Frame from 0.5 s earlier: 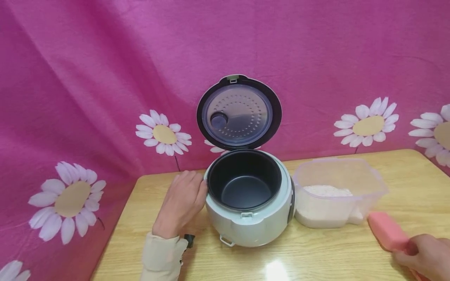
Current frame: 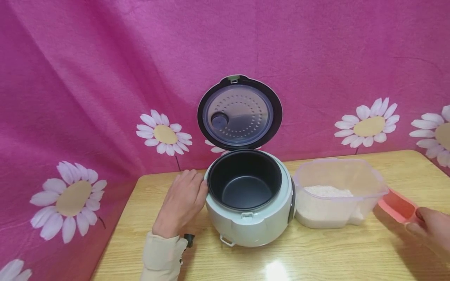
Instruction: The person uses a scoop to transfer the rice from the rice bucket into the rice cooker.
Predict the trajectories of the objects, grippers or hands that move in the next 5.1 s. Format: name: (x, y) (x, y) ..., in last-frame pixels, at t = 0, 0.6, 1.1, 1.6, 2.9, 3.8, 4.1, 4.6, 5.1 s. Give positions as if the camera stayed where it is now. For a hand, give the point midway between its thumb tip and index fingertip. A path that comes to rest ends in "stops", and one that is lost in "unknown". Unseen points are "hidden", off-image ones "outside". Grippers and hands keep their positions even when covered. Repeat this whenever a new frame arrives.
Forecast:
pink plastic scoop: hidden (407, 174) (370, 168) (343, 177) (349, 186) (332, 189) (327, 190) (321, 190) (315, 187)

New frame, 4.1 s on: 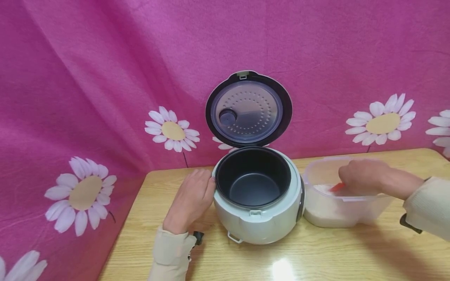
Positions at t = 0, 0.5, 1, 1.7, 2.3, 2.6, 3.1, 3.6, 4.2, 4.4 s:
pink plastic scoop: (337, 189) (331, 189) (325, 186) (326, 187) (326, 187) (325, 186) (325, 186) (327, 185) (331, 181) (332, 181)
right hand: (339, 189) (336, 190) (328, 189) (330, 189) (332, 189) (331, 188) (332, 186) (336, 182) (344, 178) (346, 177)

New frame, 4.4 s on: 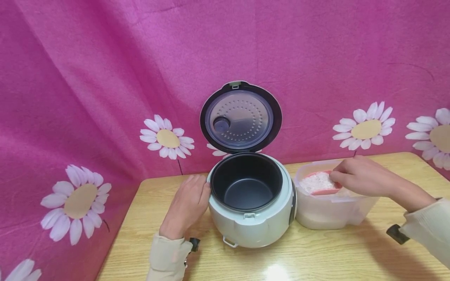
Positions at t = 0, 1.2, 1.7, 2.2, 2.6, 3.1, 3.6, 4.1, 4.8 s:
pink plastic scoop: (321, 183) (337, 172) (330, 165) (308, 164) (289, 166) (273, 168) (267, 171) (262, 169) (258, 158)
right hand: (334, 179) (356, 170) (350, 165) (330, 164) (308, 167) (291, 168) (283, 170) (278, 169) (275, 164)

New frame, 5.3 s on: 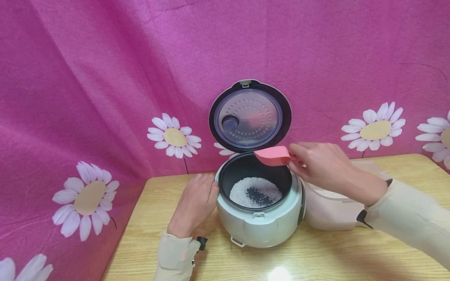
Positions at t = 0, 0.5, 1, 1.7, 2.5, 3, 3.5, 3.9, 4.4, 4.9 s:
pink plastic scoop: (274, 155) (294, 153) (320, 152) (348, 165) (354, 180) (353, 187) (348, 190) (344, 192) (338, 193) (332, 193)
right hand: (293, 161) (313, 158) (339, 157) (368, 167) (367, 175) (359, 179) unknown

